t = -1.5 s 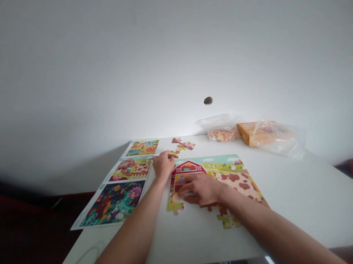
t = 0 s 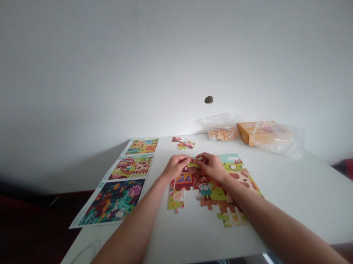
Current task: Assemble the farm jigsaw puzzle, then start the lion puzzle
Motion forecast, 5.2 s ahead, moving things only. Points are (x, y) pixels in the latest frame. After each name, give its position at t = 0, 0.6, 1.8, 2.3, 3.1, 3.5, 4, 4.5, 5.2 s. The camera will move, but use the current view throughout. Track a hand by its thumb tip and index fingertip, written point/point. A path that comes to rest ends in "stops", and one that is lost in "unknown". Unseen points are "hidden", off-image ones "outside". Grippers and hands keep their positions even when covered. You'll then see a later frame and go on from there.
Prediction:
brown and green puzzle piece: (192, 164) (193, 177) (192, 191) (191, 194) (194, 199) (195, 200) (190, 176) (196, 174) (191, 175)
right hand: (198, 162)/(196, 160) (200, 176)/(197, 175) (197, 184)/(193, 184) (196, 189)/(196, 188) (200, 193)/(197, 190) (201, 192)/(197, 190) (196, 172)/(195, 173) (201, 163)/(199, 164) (197, 169)/(194, 165)

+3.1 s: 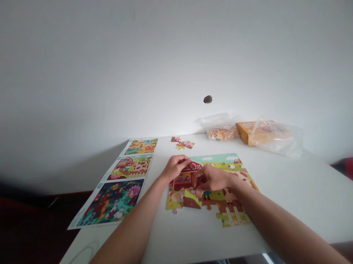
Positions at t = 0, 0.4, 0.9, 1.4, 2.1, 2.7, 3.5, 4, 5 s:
brown and green puzzle piece: (192, 199) (193, 200) (188, 176) (194, 174) (190, 175) (189, 177) (188, 180) (188, 183) (188, 196)
right hand: (199, 193)/(196, 190) (199, 192)/(195, 191) (195, 172)/(194, 173) (199, 163)/(197, 164) (195, 169)/(192, 165) (195, 176)/(193, 170) (194, 176)/(194, 173) (192, 176)/(196, 178) (193, 186)/(196, 187)

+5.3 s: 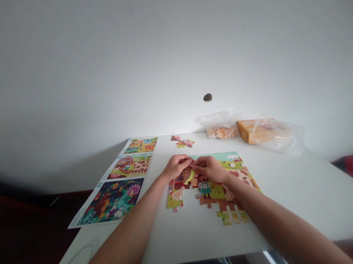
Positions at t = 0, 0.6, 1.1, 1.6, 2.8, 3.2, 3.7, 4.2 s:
brown and green puzzle piece: (189, 175) (191, 172) (190, 167) (191, 168) (191, 164) stops
left hand: (193, 161)/(195, 164) (193, 162)/(195, 161) (192, 160)/(192, 157) (193, 161)/(193, 161) (183, 154)/(183, 155) (190, 158)/(191, 158) (186, 156)/(188, 160) (182, 156)/(183, 152)
right hand: (193, 169)/(194, 171) (197, 163)/(196, 165) (196, 165)/(197, 162) (194, 166)/(196, 166) (199, 165)/(199, 167) stops

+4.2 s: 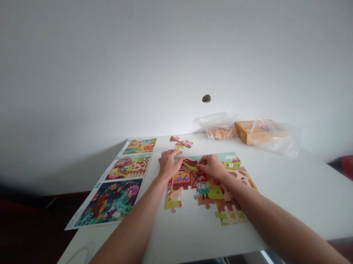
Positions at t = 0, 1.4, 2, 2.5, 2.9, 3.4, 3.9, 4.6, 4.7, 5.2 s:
brown and green puzzle piece: (191, 164) (192, 167) (196, 174) (196, 174) (199, 170) (196, 180) (198, 190) (199, 193) (200, 196) (206, 218)
orange and green puzzle piece: (180, 145) (167, 149) (193, 167) (196, 163) (189, 161) (183, 159) (185, 161) stops
left hand: (181, 157)/(182, 153) (169, 151)/(165, 145) (193, 162)/(196, 162) (189, 159)/(192, 155) unknown
right hand: (199, 165)/(199, 166) (200, 165)/(198, 164) (195, 163)/(195, 161) (199, 157)/(199, 157) (197, 167)/(194, 158) (201, 178)/(193, 179) (203, 183)/(192, 184) (204, 184)/(197, 185) (202, 188)/(195, 189) (201, 209)/(194, 209)

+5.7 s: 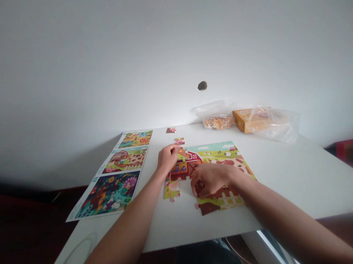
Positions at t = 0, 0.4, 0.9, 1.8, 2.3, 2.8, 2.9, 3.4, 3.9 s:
brown and green puzzle piece: (208, 206) (209, 206) (203, 191) (200, 186) (200, 186) (200, 187) (201, 187) (204, 191) (204, 191)
orange and green puzzle piece: (183, 153) (183, 153) (179, 146) (181, 149) (181, 149) (182, 150) (184, 151) (192, 155) (192, 157)
partly assembled farm puzzle: (209, 171) (209, 171) (204, 162) (203, 160) (204, 160) (203, 160) (204, 160) (208, 164) (208, 164)
left hand: (176, 149)/(181, 148) (176, 149)/(181, 148) (174, 143)/(179, 141) (177, 146)/(181, 145) (177, 146)/(181, 145) (178, 146)/(182, 145) (179, 147)/(183, 146) (188, 150)/(190, 149) (187, 150)/(190, 150)
right hand: (203, 196)/(198, 199) (208, 189)/(196, 178) (213, 171)/(203, 155) (205, 195)/(206, 177) (209, 188)/(205, 181) (209, 179)/(199, 164) (209, 179)/(199, 165) (202, 166)/(198, 149) (197, 162)/(198, 156)

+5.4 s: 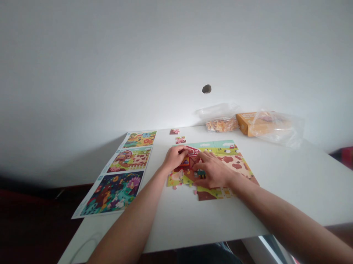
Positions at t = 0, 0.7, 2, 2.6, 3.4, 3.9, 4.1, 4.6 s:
pink and green puzzle piece: (181, 140) (181, 140) (181, 140) (181, 140) (171, 143) (170, 144) stops
left hand: (188, 151)/(192, 151) (188, 151)/(192, 151) (188, 150)/(192, 151) (188, 150)/(191, 152) (175, 148)/(173, 143) (169, 147)/(168, 147) (168, 147)/(167, 147) (168, 145)/(165, 139)
right hand: (196, 184)/(194, 172) (194, 184)/(189, 171) (195, 181)/(192, 172) (194, 176)/(189, 166) (197, 179)/(192, 172) stops

